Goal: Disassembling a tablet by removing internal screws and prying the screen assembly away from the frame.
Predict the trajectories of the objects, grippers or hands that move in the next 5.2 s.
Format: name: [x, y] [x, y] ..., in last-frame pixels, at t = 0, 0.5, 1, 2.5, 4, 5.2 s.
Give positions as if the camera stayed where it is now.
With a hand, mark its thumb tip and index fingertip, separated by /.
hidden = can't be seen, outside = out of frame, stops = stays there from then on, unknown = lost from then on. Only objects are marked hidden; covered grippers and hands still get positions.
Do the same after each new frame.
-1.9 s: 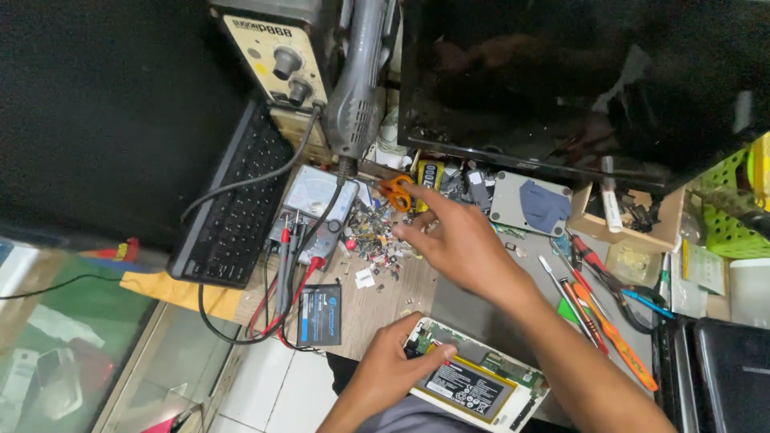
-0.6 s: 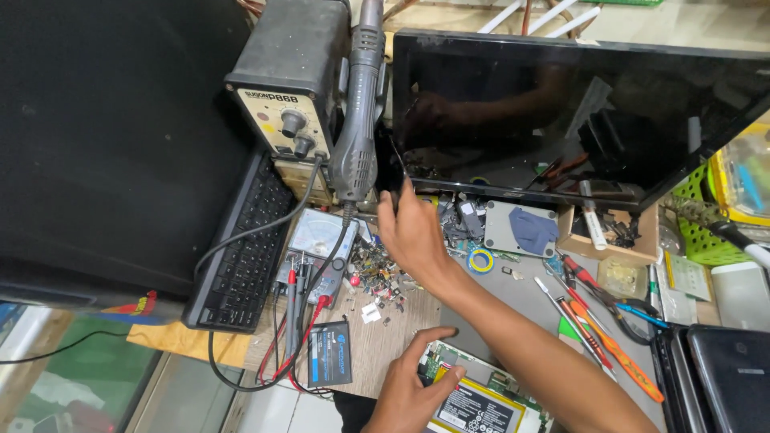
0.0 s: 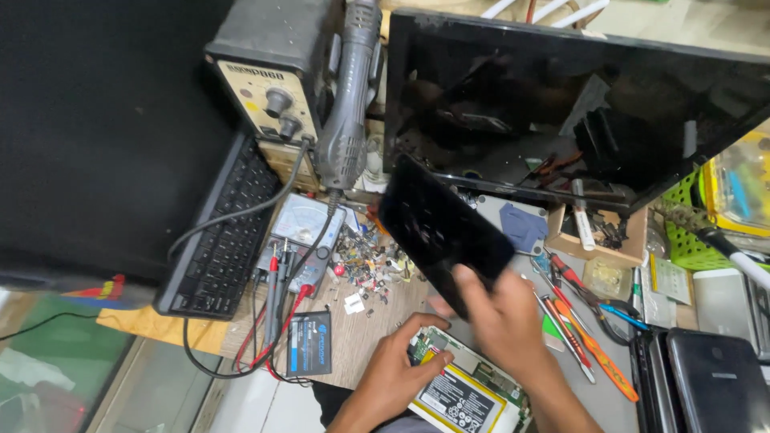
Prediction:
white tablet body with exposed battery: [467, 387] [475, 339] [474, 331] [481, 330] [423, 308] hidden
black tablet screen assembly: [443, 231] [554, 295] [595, 292] [599, 315] [489, 345] [485, 345]
left hand: [448, 355]/[446, 334] [460, 311]/[445, 275] [452, 303]/[439, 289] [460, 298]/[451, 283] [442, 318]/[455, 277] [450, 330]/[452, 282]
right hand: [462, 272]/[469, 296] [600, 346]/[590, 318] [640, 354]/[627, 317] [600, 359]/[561, 323] [545, 363]/[567, 404] [535, 367]/[531, 359]

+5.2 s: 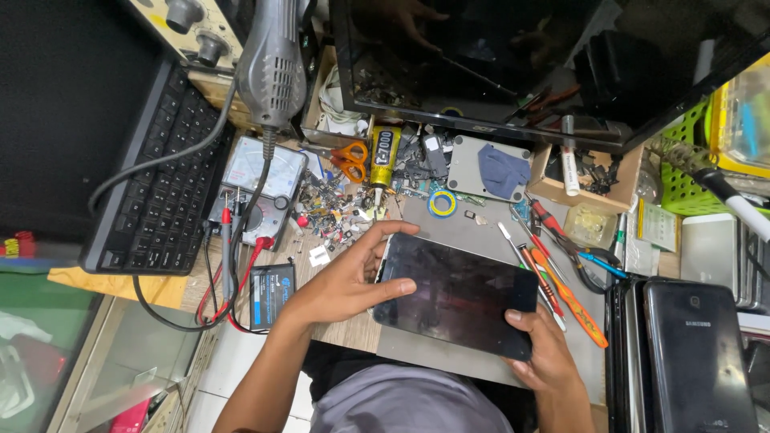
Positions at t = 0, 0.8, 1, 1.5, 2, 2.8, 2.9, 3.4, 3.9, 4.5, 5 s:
white tablet body with exposed battery: hidden hidden [450, 290] [446, 291] [453, 289] [450, 299] [448, 301] [442, 304] [443, 287] [456, 289] [458, 291]
black tablet screen assembly: [456, 296] [454, 297] [450, 291] [446, 293] [450, 297] [444, 305] [442, 307] [442, 311] [440, 293] [453, 292] [455, 295]
left hand: [411, 284]/[418, 233] [407, 284]/[414, 238] [409, 278]/[412, 236] [407, 278]/[414, 241] [407, 291]/[414, 268] [412, 299]/[410, 281] [417, 303]/[413, 288] [424, 311]/[420, 293] [428, 252]/[425, 246] [436, 272]/[439, 229] [435, 275]/[434, 225]
right hand: [510, 315]/[507, 307] [504, 318]/[502, 299] [498, 308]/[523, 267] [491, 316]/[514, 263] [500, 326]/[524, 278] [465, 312]/[464, 287] [465, 312]/[462, 290] [465, 317]/[462, 298] [436, 350]/[440, 257] [444, 345]/[459, 258] [447, 337]/[460, 264]

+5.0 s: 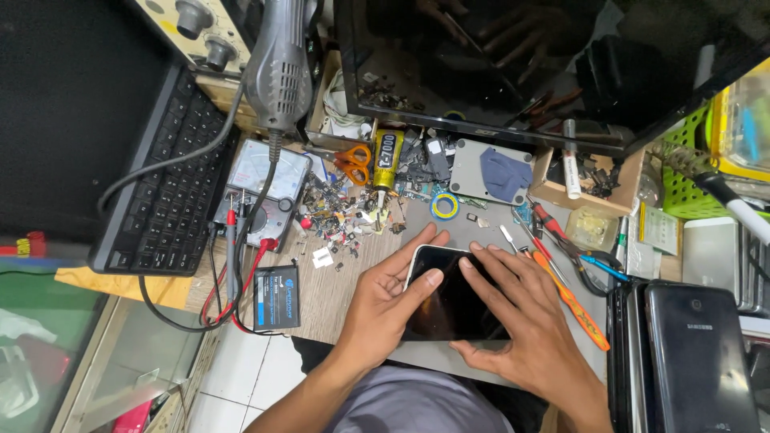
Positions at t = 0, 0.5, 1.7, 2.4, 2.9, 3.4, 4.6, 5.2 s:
white tablet body with exposed battery: [460, 292] [456, 300] [453, 306] [461, 308] [449, 311] [471, 316] [445, 301] [444, 282]
black tablet screen assembly: [457, 296] [453, 303] [453, 312] [457, 319] [448, 319] [467, 326] [446, 309] [444, 284]
left hand: [437, 275]/[436, 226] [433, 272]/[437, 235] [426, 288]/[434, 273] [436, 307]/[437, 299] [444, 329]/[442, 290] [438, 323]/[438, 311] [405, 281]/[403, 279] [405, 273]/[394, 265]
right hand: [449, 338]/[462, 265] [450, 338]/[462, 273] [459, 340]/[478, 279] [484, 309]/[482, 296] [472, 315]/[464, 301] [491, 335]/[492, 286] [513, 292]/[503, 280] [520, 282]/[506, 293]

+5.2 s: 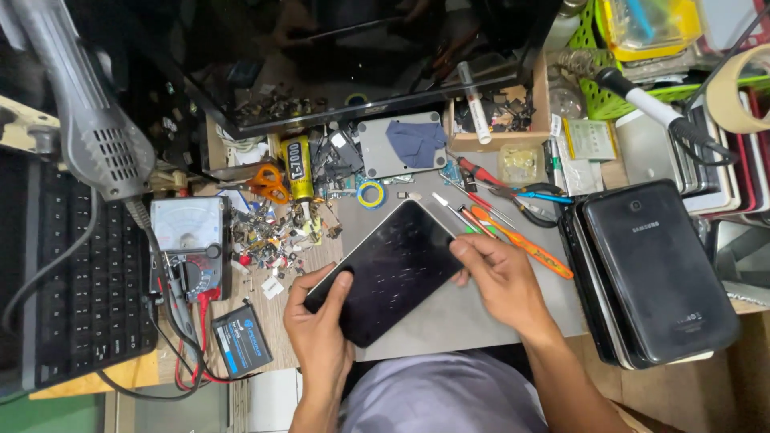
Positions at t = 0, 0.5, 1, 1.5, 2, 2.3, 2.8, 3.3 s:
white tablet body with exposed battery: [385, 272] [396, 261] [399, 258] [382, 275] [395, 283] [420, 283] [412, 282] [385, 290]
black tablet screen assembly: [386, 273] [396, 261] [399, 258] [382, 275] [391, 276] [416, 275] [406, 271] [385, 277]
left hand: [343, 277]/[332, 272] [377, 323]/[352, 271] [363, 299]/[346, 267] [326, 307]/[336, 284] [310, 298]/[319, 251] [390, 335]/[384, 297] [385, 319]/[383, 298] [387, 334]/[343, 264]
right hand: [458, 245]/[451, 259] [474, 224]/[462, 236] [453, 247]/[459, 217] [464, 235]/[451, 246] [472, 242]/[455, 230] [490, 255]/[474, 254] [438, 308]/[436, 267] [436, 294]/[429, 282]

